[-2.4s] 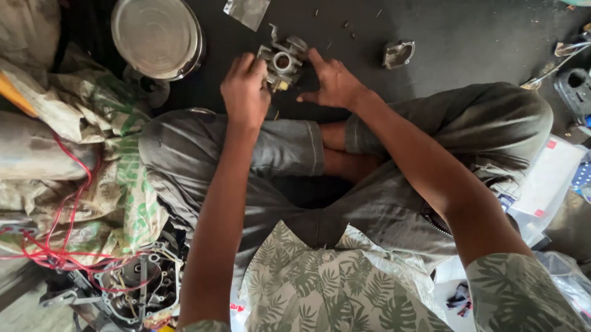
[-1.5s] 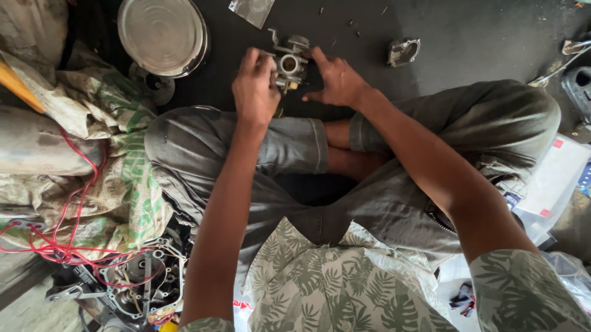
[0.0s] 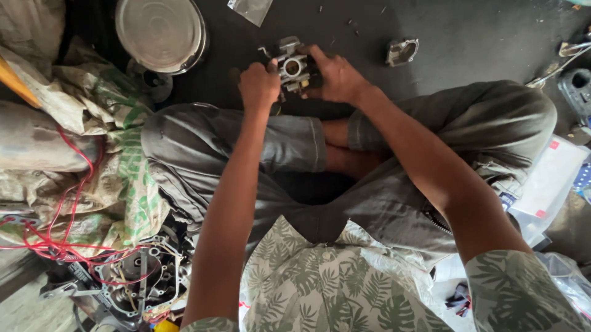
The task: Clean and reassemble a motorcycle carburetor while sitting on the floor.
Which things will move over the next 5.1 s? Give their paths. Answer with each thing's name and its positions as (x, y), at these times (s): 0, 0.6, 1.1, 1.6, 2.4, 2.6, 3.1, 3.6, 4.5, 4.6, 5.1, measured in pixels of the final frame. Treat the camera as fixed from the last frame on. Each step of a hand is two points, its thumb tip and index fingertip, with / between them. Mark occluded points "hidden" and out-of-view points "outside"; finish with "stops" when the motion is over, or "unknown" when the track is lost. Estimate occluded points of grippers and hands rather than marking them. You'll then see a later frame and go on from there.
metal carburetor body with yellow floats: (292, 68) (295, 64) (295, 58) stops
left hand: (274, 59)/(265, 75) (276, 52)/(273, 65) (274, 48)/(270, 60) (273, 46)/(258, 66) (273, 48)/(272, 64) (275, 53)/(273, 62) (264, 43)/(271, 63) (274, 50)/(273, 61) (273, 49)/(269, 63) (274, 47)/(269, 62) (277, 57)/(276, 63)
right hand: (303, 95)/(301, 48) (303, 94)/(305, 50) (308, 87)/(303, 38) stops

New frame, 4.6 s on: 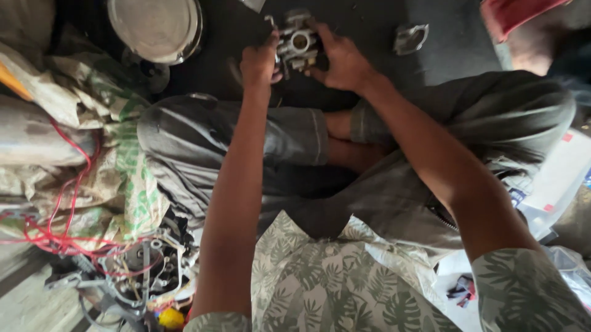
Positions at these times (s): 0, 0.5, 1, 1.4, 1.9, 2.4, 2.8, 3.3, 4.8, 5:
left hand: (276, 33)/(270, 49) (278, 45)/(278, 51) (277, 45)/(268, 31) (274, 36)/(274, 51) (277, 47)/(276, 36) (276, 37)/(276, 52) (277, 50)/(274, 36) (278, 42)/(277, 50) (278, 51)/(267, 37) (275, 51)/(273, 58)

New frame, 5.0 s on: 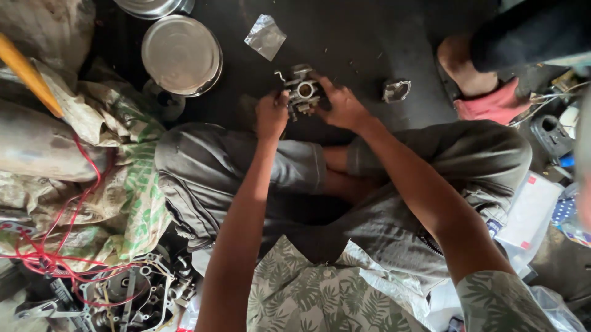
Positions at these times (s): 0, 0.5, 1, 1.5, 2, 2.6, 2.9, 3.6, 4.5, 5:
metal carburetor body with yellow floats: (304, 91) (302, 92) (297, 82) (304, 79) (312, 81) stops
metal carburetor float bowl: (396, 90) (396, 90) (396, 90) (396, 90) (396, 90) (396, 90) (396, 90) (396, 90) (384, 89) (361, 71)
left hand: (286, 91)/(284, 97) (294, 94)/(278, 84) (303, 113)/(292, 59) (312, 78)/(301, 74) (301, 68)/(296, 85) (291, 59)/(292, 80) (292, 63)/(290, 83) (294, 60)/(299, 70) (282, 56)/(289, 61) (278, 53)/(288, 57)
right hand: (311, 109)/(312, 71) (327, 105)/(310, 72) (372, 84)/(370, 66) (347, 82)/(343, 67) (333, 95)/(329, 76) (334, 93)/(335, 91) (339, 91)/(338, 88) (393, 45)/(387, 43) (380, 96)/(379, 80) (369, 51)/(368, 52)

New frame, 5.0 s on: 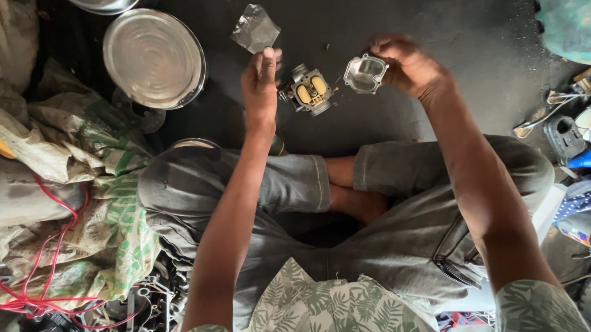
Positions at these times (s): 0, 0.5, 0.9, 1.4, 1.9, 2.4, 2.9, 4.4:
metal carburetor float bowl: (366, 74) (367, 74) (381, 63) (378, 76) (363, 89) stops
left hand: (268, 51)/(278, 50) (267, 49)/(279, 50) (258, 52)/(275, 54) (264, 62)/(266, 49) (267, 65)/(263, 52) (273, 69)/(278, 54) (274, 63)/(281, 51) (372, 276)/(377, 250)
right hand: (376, 49)/(374, 48) (375, 45)/(370, 49) (383, 34)/(374, 32) (358, 65)/(359, 65) (344, 97)/(354, 87) (357, 82)/(354, 74) (376, 42)/(380, 45) (348, 56)/(348, 42)

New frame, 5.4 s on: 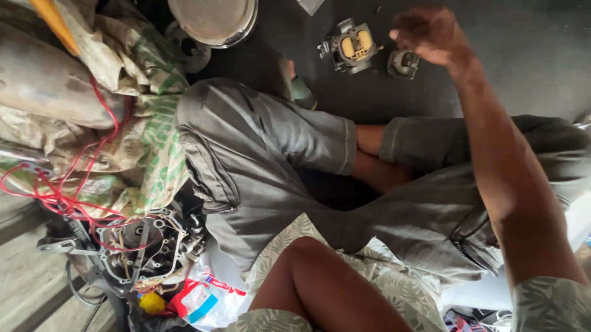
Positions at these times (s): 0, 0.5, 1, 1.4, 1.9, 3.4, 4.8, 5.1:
metal carburetor body with yellow floats: (354, 47) (354, 47) (354, 47) (354, 47) (354, 47) (358, 32) (365, 8) (358, 15)
left hand: (338, 260)/(346, 244) (322, 257)/(328, 246) (439, 184)/(445, 177) (472, 170)/(478, 170) (390, 109)/(401, 119) (357, 17)/(353, 2) outside/(351, 13) outside/(355, 2)
right hand: (395, 36)/(399, 21) (393, 39)/(391, 24) (402, 37)/(404, 24) (386, 55)/(391, 41) (402, 56)/(402, 42) (372, 52)/(375, 36) (358, 33)/(380, 1) (345, 63)/(363, 3)

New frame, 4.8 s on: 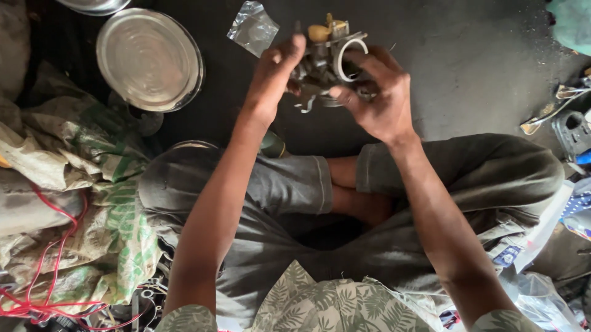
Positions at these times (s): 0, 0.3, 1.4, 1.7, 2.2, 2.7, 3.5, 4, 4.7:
metal carburetor body with yellow floats: (328, 63) (322, 74) (323, 70) stops
left hand: (297, 42)/(310, 54) (295, 42)/(313, 45) (295, 40)/(308, 27) (296, 39)/(312, 26) (295, 39)/(313, 26) (297, 40)/(313, 28) (294, 38)/(306, 34) (290, 33)/(308, 41) (293, 37)/(310, 35)
right hand: (325, 93)/(343, 56) (317, 125)/(327, 66) (326, 112)/(330, 72) (326, 111)/(331, 71) (328, 112)/(328, 71) (325, 114)/(329, 73) (330, 109)/(331, 72) (326, 104)/(332, 66) (326, 107)/(333, 66)

